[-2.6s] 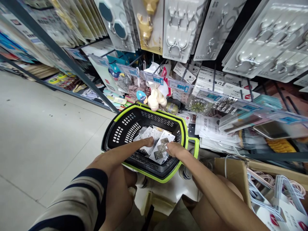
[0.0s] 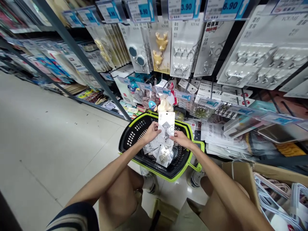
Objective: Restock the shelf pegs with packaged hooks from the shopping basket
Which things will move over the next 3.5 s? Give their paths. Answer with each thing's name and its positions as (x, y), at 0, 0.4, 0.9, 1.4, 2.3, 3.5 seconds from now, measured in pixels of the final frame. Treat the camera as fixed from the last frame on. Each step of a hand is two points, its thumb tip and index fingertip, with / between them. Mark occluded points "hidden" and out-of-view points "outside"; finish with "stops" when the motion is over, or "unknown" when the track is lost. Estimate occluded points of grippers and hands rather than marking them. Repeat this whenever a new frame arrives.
left hand: (161, 131)/(159, 125) (168, 133)/(168, 133) stops
right hand: (168, 137)/(167, 135) (173, 133)/(171, 130) (173, 132)/(172, 129) (173, 132)/(172, 130) (172, 132)/(172, 134) (171, 133)/(172, 134)

